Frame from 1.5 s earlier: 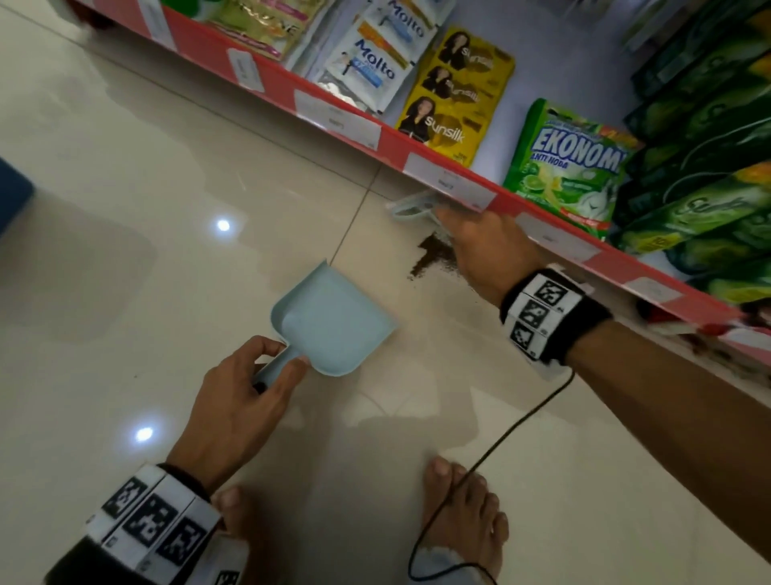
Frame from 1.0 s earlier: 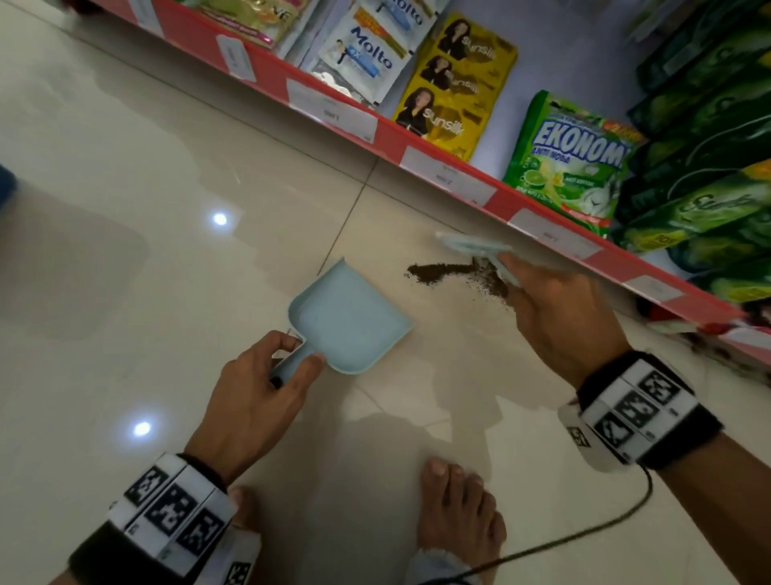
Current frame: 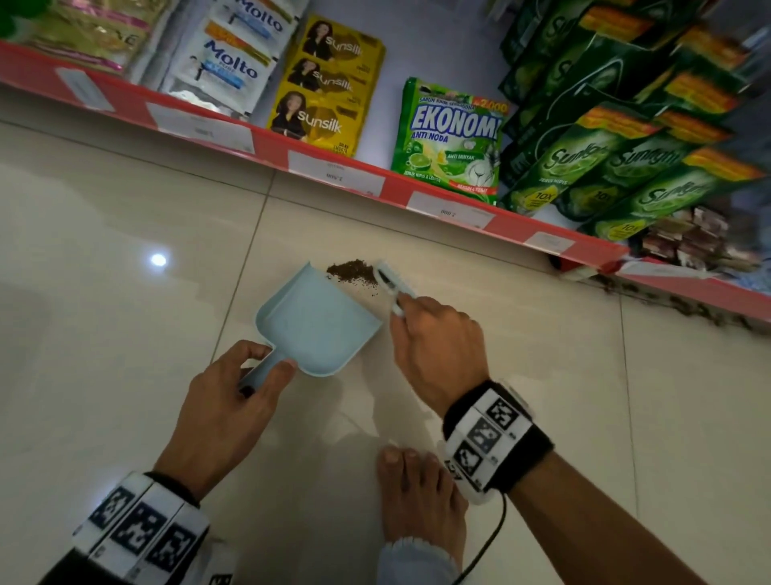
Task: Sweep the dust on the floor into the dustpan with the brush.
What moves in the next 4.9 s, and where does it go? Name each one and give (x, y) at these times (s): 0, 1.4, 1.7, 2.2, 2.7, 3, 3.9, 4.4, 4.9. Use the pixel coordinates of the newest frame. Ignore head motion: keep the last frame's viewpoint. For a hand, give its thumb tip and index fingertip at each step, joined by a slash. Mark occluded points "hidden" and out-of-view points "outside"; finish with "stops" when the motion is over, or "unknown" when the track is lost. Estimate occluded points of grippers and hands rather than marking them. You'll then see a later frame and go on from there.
light blue dustpan: (314, 323) (274, 321) (281, 320) (258, 316) (235, 338) (243, 343) (243, 334) (208, 331) (242, 329)
small light blue brush: (393, 283) (377, 260) (417, 228) (394, 236) (367, 285) (316, 249) (395, 279) (338, 291) (389, 306)
pile of brown dust: (352, 271) (369, 277) (369, 277) (369, 277) (389, 290) (374, 283) (395, 293) (391, 291) (386, 289)
left hand: (286, 357)/(276, 361) (246, 356)/(237, 365) (251, 355)/(241, 364) (229, 356)/(220, 363) (208, 379)/(198, 387) (214, 385)/(204, 390) (218, 374)/(208, 382) (193, 372)/(178, 379) (220, 371)/(208, 375)
right hand: (401, 316)/(405, 311) (405, 277)/(394, 265) (437, 247)/(424, 238) (426, 247)/(408, 231) (413, 290)/(383, 282) (366, 255)/(332, 245) (444, 280)/(412, 269) (371, 297)/(363, 284) (412, 276)/(404, 274)

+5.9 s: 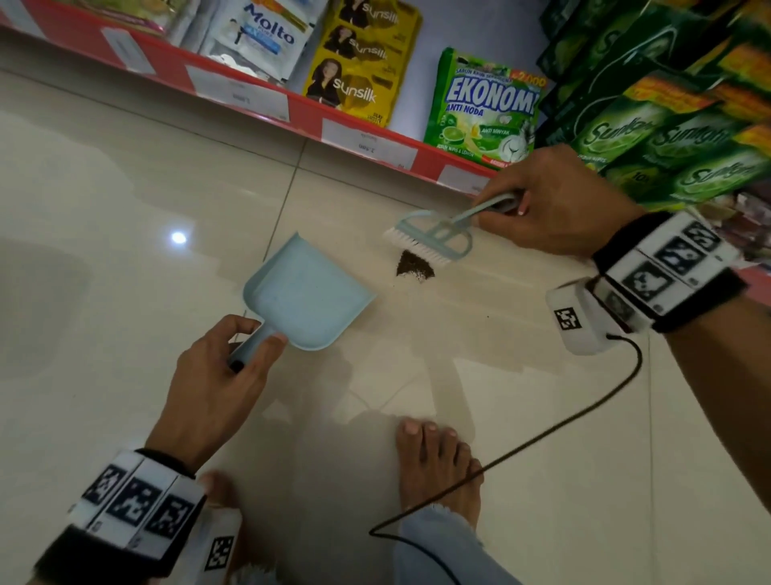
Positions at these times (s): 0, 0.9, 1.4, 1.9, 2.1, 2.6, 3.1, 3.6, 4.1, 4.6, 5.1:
light blue dustpan: (305, 296) (304, 294) (290, 297) (286, 298) (287, 294) (296, 294) (331, 299) (344, 299) (332, 299) (343, 301) (353, 296)
small light blue brush: (441, 234) (393, 216) (371, 203) (428, 224) (389, 209) (436, 235) (461, 211) (470, 222) (437, 232) (415, 226) (421, 222)
pile of brown dust: (414, 264) (414, 264) (414, 264) (414, 264) (414, 264) (414, 259) (420, 249) (420, 249) (415, 254) stops
left hand: (275, 332)/(263, 338) (275, 331)/(264, 334) (263, 334)/(252, 339) (259, 335)/(249, 341) (260, 332)/(250, 338) (268, 329)/(258, 336) (303, 335)/(290, 335) (315, 331)/(302, 329) (304, 332)/(289, 329) (318, 329)/(305, 332) (330, 321)/(315, 338)
right hand: (479, 210)/(471, 211) (422, 234)/(401, 222) (405, 217)/(386, 201) (450, 225)/(437, 214) (424, 202)/(420, 228) (475, 226)/(470, 244) (509, 220)/(492, 210) (501, 232)/(502, 232) (448, 247)/(450, 251) (439, 243)/(426, 236) (445, 237)/(429, 230)

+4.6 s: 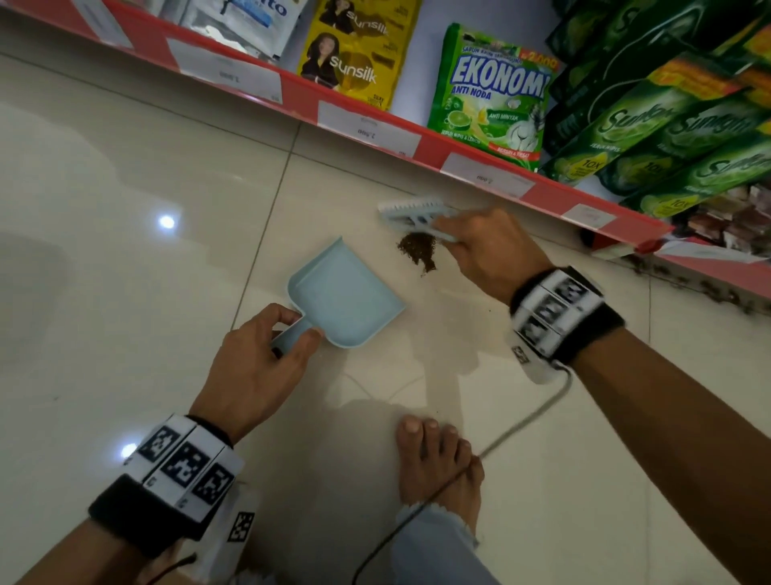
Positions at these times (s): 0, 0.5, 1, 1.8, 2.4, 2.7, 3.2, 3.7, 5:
light blue dustpan: (342, 297) (352, 291) (384, 282) (382, 289) (379, 290) (354, 310) (347, 316) (360, 323) (366, 325)
small light blue brush: (418, 217) (424, 213) (460, 226) (409, 263) (408, 261) (414, 205) (450, 243) (424, 286) (432, 276)
pile of brown dust: (418, 248) (423, 249) (423, 249) (388, 278) (379, 282) (355, 299) (349, 304) (364, 311) (368, 314)
left hand: (316, 326)/(302, 330) (328, 318)/(313, 335) (364, 304)/(331, 331) (370, 305)/(337, 323) (365, 313)/(343, 338) (337, 336)/(311, 368) (327, 341)/(304, 370) (344, 345)/(315, 375) (351, 346)/(315, 364)
right hand: (443, 236)/(429, 228) (450, 230)/(433, 222) (463, 237)/(477, 254) (425, 255)/(428, 273) (434, 248)/(423, 255) (428, 216)/(424, 218) (478, 246)/(458, 233) (457, 293)/(437, 279) (443, 280)/(439, 281)

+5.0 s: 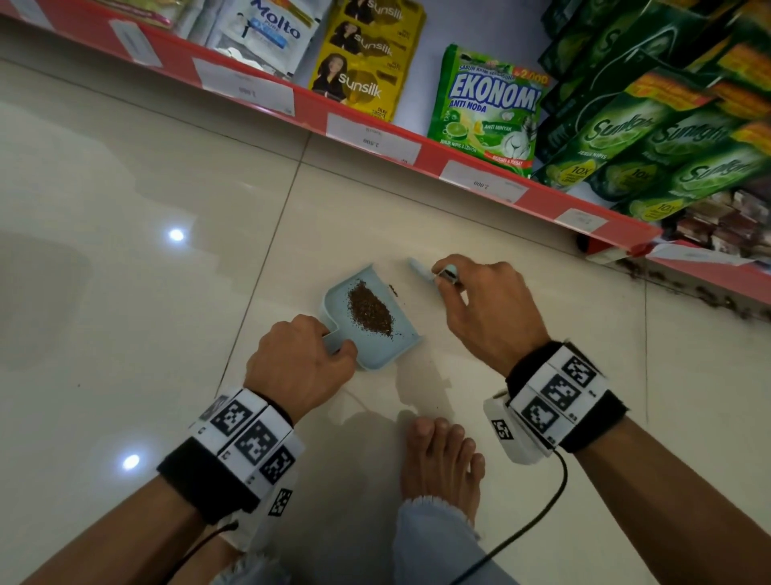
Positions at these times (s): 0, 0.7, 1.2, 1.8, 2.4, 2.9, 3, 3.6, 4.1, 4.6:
light blue dustpan: (367, 320) (360, 324) (354, 326) (347, 327) (344, 326) (348, 321) (353, 318) (531, 317) (641, 335) (637, 325)
small light blue brush: (430, 273) (413, 280) (417, 271) (400, 282) (380, 298) (379, 305) (391, 301) (654, 318) outside (717, 299)
pile of brown dust: (370, 310) (363, 314) (356, 317) (349, 318) (346, 318) (352, 314) (356, 311) (531, 308) (628, 326) (626, 320)
left hand: (353, 338)/(319, 355) (344, 342)/(311, 357) (336, 345)/(306, 362) (329, 347)/(297, 370) (324, 343)/(294, 364) (329, 341)/(298, 370) (334, 339)/(304, 366) (496, 323)/(453, 333) (613, 340)/(583, 349) (614, 331)/(590, 342)
right hand: (440, 276)/(437, 278) (427, 271)/(421, 266) (431, 265)/(424, 261) (407, 281)/(404, 287) (401, 272)/(394, 274) (396, 294)/(390, 290) (412, 292)/(404, 286) (717, 321)/(698, 315) outside (738, 324)/(729, 318)

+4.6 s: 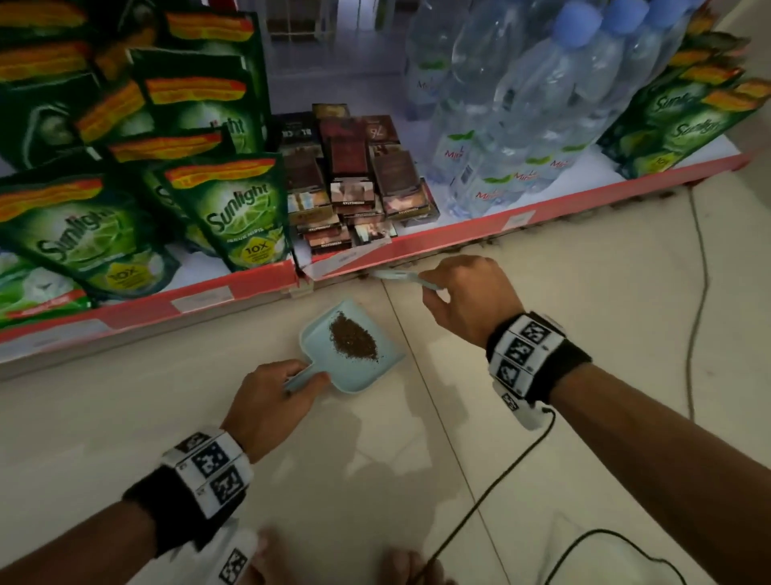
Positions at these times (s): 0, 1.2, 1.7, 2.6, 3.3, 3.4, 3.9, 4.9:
light blue dustpan: (349, 347) (369, 331) (350, 360) (340, 370) (372, 352) (375, 348) (389, 348) (398, 339)
small light blue brush: (400, 277) (402, 267) (398, 277) (391, 287) (415, 265) (411, 259) (473, 269) (426, 275)
pile of brown dust: (353, 338) (369, 321) (350, 351) (341, 360) (373, 345) (377, 340) (390, 337) (399, 328)
left hand: (327, 371)/(309, 399) (362, 369)/(353, 400) (342, 398)/(331, 436) (333, 410)/(320, 448) (362, 392)/(353, 423) (365, 388)/(356, 416) (374, 384)/(368, 412) (384, 373)/(375, 401)
right hand: (427, 292)/(424, 287) (448, 281)/(416, 254) (448, 276)/(413, 267) (439, 283)/(410, 271) (462, 269)/(437, 257) (434, 266)/(417, 262) (501, 270)/(485, 261) (465, 274)/(436, 266)

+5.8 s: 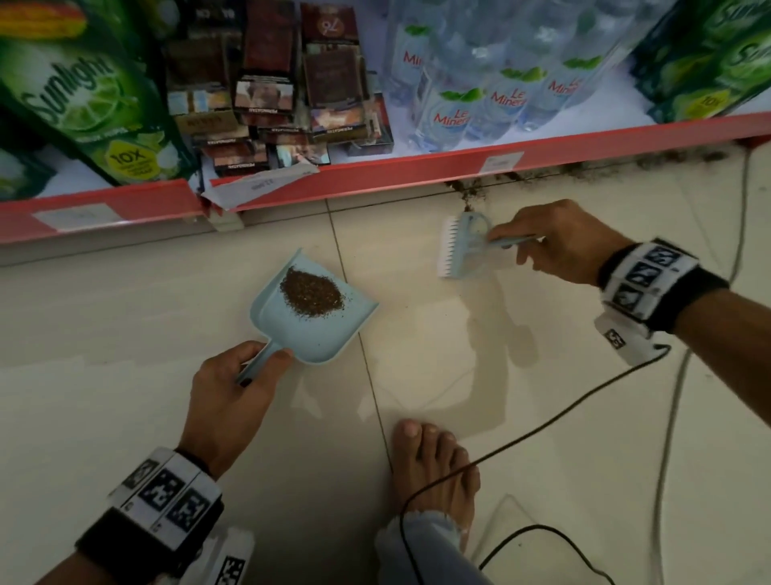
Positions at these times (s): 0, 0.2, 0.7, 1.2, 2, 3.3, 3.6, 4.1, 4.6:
light blue dustpan: (311, 309) (319, 303) (305, 299) (261, 321) (349, 285) (417, 258) (415, 262) (424, 255) (394, 274)
small light blue brush: (469, 244) (462, 242) (476, 254) (337, 255) (514, 256) (481, 194) (498, 197) (449, 192) (430, 190)
pile of brown dust: (312, 293) (321, 286) (308, 281) (264, 299) (356, 265) (422, 242) (419, 245) (428, 238) (397, 259)
left hand: (288, 350)/(274, 380) (295, 345)/(283, 373) (274, 347)/(269, 369) (221, 370)/(219, 389) (316, 323)/(312, 341) (393, 297)/(377, 319) (388, 303)/(378, 327) (396, 294)/(381, 318) (374, 307)/(357, 331)
right hand: (530, 249)/(486, 238) (487, 244)/(481, 234) (496, 245)/(490, 242) (361, 242)/(356, 239) (541, 245)/(536, 240) (468, 187)/(461, 196) (514, 209)/(510, 213) (473, 192)/(461, 185) (462, 188)/(454, 186)

